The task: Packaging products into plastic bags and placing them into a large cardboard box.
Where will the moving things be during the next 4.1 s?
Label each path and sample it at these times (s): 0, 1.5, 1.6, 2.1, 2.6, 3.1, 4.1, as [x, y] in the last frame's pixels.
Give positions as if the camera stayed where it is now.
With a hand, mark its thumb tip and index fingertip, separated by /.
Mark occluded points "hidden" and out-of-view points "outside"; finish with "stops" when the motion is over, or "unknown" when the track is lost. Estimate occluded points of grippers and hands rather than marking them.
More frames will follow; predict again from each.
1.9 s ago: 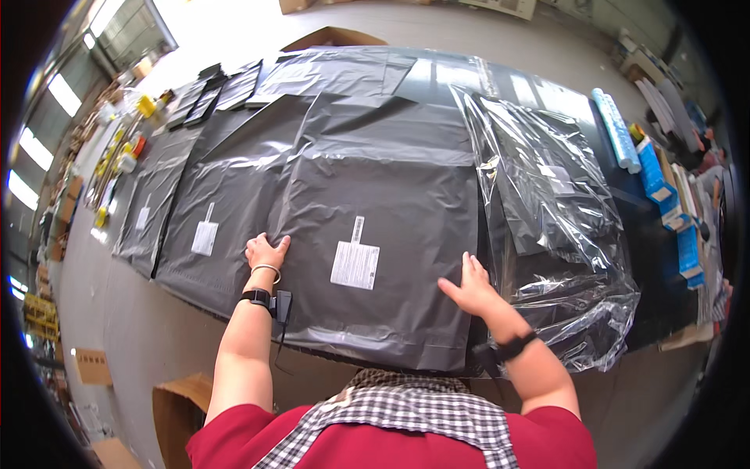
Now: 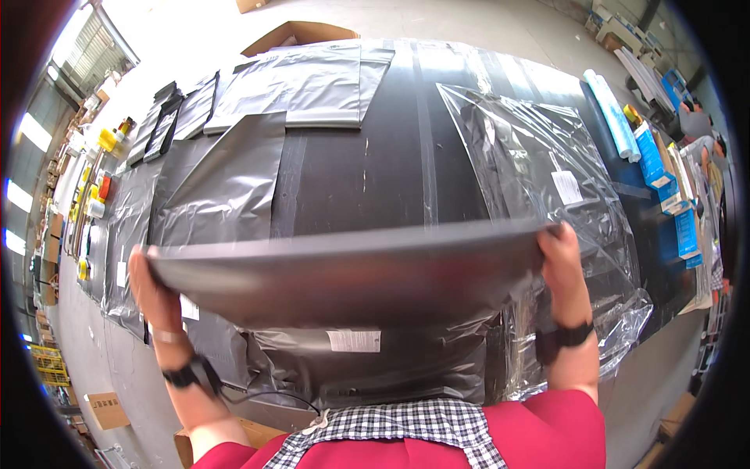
gray mailer bag with white label: [357, 293] [584, 375] hidden [648, 421] [598, 402] [591, 253] [556, 212]
large clear plastic bag: [557, 229] [557, 229] [557, 229] [536, 235] [569, 247] [586, 249] [534, 236]
left hand: [150, 260]/[150, 248] [389, 357]/[400, 340] [451, 369]/[461, 352] [584, 358]/[608, 323] [665, 379]/[672, 363] unknown
right hand: [536, 229]/[527, 227] [607, 388]/[600, 359] unknown

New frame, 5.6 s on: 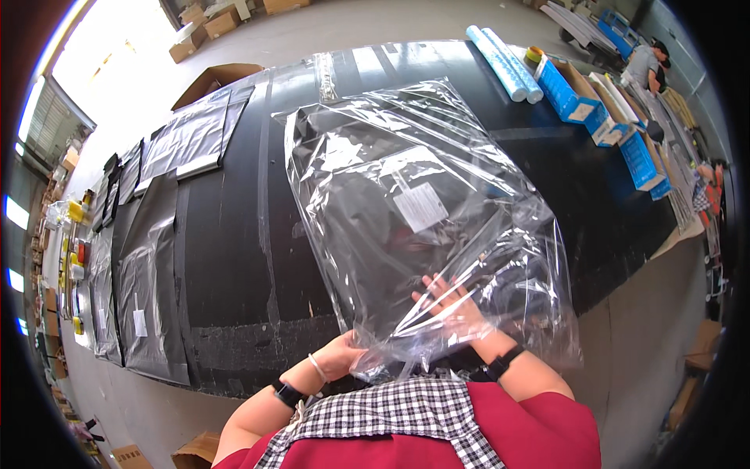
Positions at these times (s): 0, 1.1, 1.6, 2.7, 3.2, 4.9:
gray mailer bag with white label: [410, 211] [403, 192] [368, 233] [394, 248] [381, 260] [343, 234]
gray mailer bag with white label: [150, 287] [150, 287] [150, 287] [150, 287] [150, 287] [169, 295]
large clear plastic bag: [428, 234] [419, 236] [365, 276] [389, 258] [378, 268] [362, 278]
left hand: [374, 352]/[381, 336] [360, 373]/[360, 355] [281, 400]/[288, 394] [390, 140]/[387, 140] [366, 149]/[362, 149] [146, 333]/[132, 328]
right hand: [428, 320]/[416, 294] [398, 236]/[386, 215] [437, 296]/[470, 279] [424, 355]/[468, 363] [424, 365]/[464, 368] [308, 428]/[307, 423]

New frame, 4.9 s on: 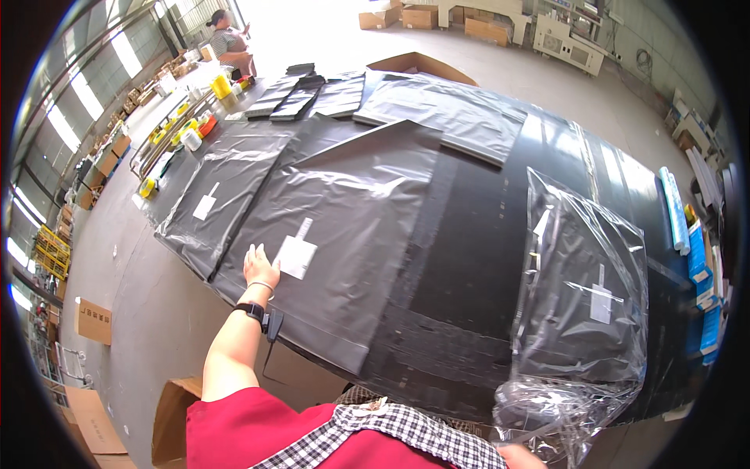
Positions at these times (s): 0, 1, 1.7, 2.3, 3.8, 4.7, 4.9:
gray mailer bag with white label: [334, 240] [326, 240] [234, 277] [311, 302] [366, 291] hidden hidden
left hand: [277, 262]/[258, 245] [272, 162]/[273, 165] [111, 225]/[114, 207] [146, 177]/[151, 167] [356, 291]/[355, 277] [575, 440]/[609, 368] [595, 414]/[608, 377]
right hand: [489, 451]/[478, 446] [420, 198]/[433, 204] [441, 363]/[511, 284] [552, 239]/[558, 236] [366, 291]/[401, 270] unknown

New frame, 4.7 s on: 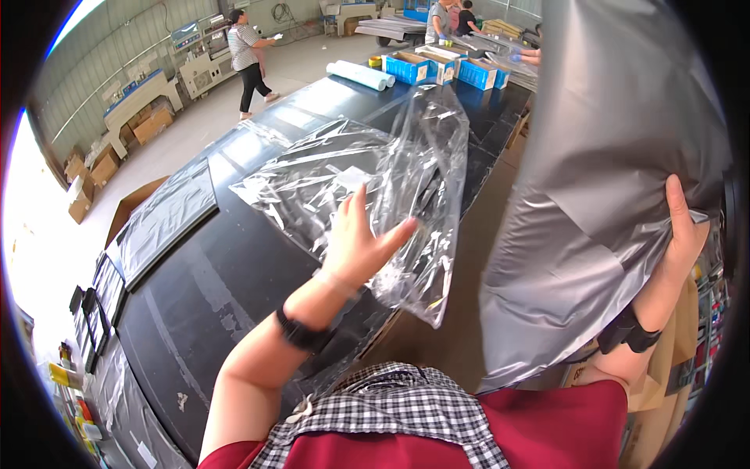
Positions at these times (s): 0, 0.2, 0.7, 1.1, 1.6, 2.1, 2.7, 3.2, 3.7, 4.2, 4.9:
gray mailer bag with white label: [609, 199] [604, 155] [488, 221] [475, 206] [362, 191] [352, 190] [345, 195] [334, 190] [338, 193] [336, 188] [330, 185]
large clear plastic bag: [369, 199] [372, 200] [375, 200] [406, 189] [388, 174] [374, 138] [358, 183] [348, 190] [342, 159] [348, 194] [343, 190]
left hand: [403, 227]/[353, 189] [422, 206]/[397, 189] [390, 206]/[399, 202] [515, 212]/[519, 198] [549, 168]/[551, 161] [456, 144]/[462, 115] [401, 180]/[387, 159] [403, 156]/[406, 146] [377, 140]/[369, 125] [351, 257]/[334, 264] [375, 291]/[377, 289]
right hand: [668, 175]/[677, 153] [638, 172]/[655, 146] [521, 257]/[514, 242] [457, 245]/[449, 232] [323, 151]/[325, 149] [368, 147]/[365, 143] [335, 157]/[338, 136] [328, 159]/[333, 144] [328, 154]/[335, 140] [276, 196]/[269, 177] [279, 187]/[279, 161]

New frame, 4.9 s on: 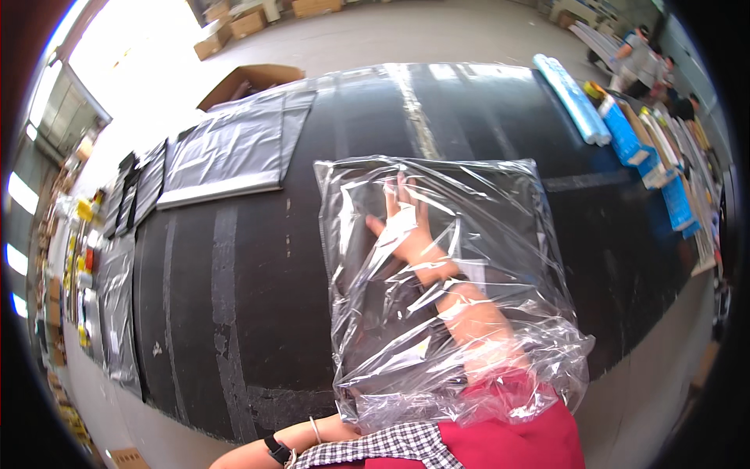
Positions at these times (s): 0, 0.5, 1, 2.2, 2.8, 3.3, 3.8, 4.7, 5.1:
gray mailer bag with white label: [445, 258] [442, 268] [430, 289] stops
gray mailer bag with white label: [117, 311] [117, 311] [117, 311] [181, 350] [184, 357] [72, 286] [217, 379] [215, 383] [220, 379]
large clear plastic bag: [451, 293] [465, 329] [428, 370] stops
left hand: [373, 439]/[382, 429] [356, 447]/[349, 443] [300, 430]/[298, 426] [135, 347]/[127, 345] [118, 327]/[124, 326] unknown
right hand: [375, 220]/[398, 180] [516, 270]/[540, 248] [410, 403]/[423, 371] [189, 322]/[206, 308] [185, 311]/[192, 312] unknown

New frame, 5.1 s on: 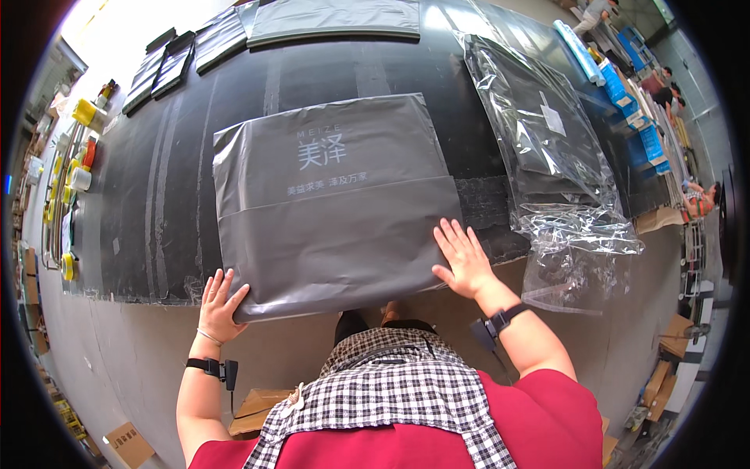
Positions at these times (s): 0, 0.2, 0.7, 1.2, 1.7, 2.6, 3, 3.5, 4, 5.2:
gray mailer bag with white label: [337, 211] [336, 209] [333, 209] [312, 206] [343, 234] [486, 217] [655, 326] [608, 346] [619, 220] [567, 134]
large clear plastic bag: [557, 170] [557, 170] [557, 170] [557, 170] [557, 170] [557, 170] [557, 170] [580, 192] [620, 171] [656, 148]
left hand: [245, 322]/[245, 288] [237, 321]/[239, 288] [238, 310]/[253, 284] [87, 264]/[93, 246] [237, 224]/[243, 227] [465, 282]/[483, 262] [613, 400]/[624, 387] [612, 234]/[607, 226] [662, 275]/[667, 269] [706, 253]/[711, 251]
right hand: [435, 270]/[439, 229] [438, 268]/[444, 222] [468, 274]/[448, 246] [598, 147]/[589, 136] [435, 171]/[435, 163] [478, 274]/[493, 239] [641, 364]/[638, 354] [609, 358]/[616, 348] [624, 240]/[630, 229] [584, 108]/[583, 113]

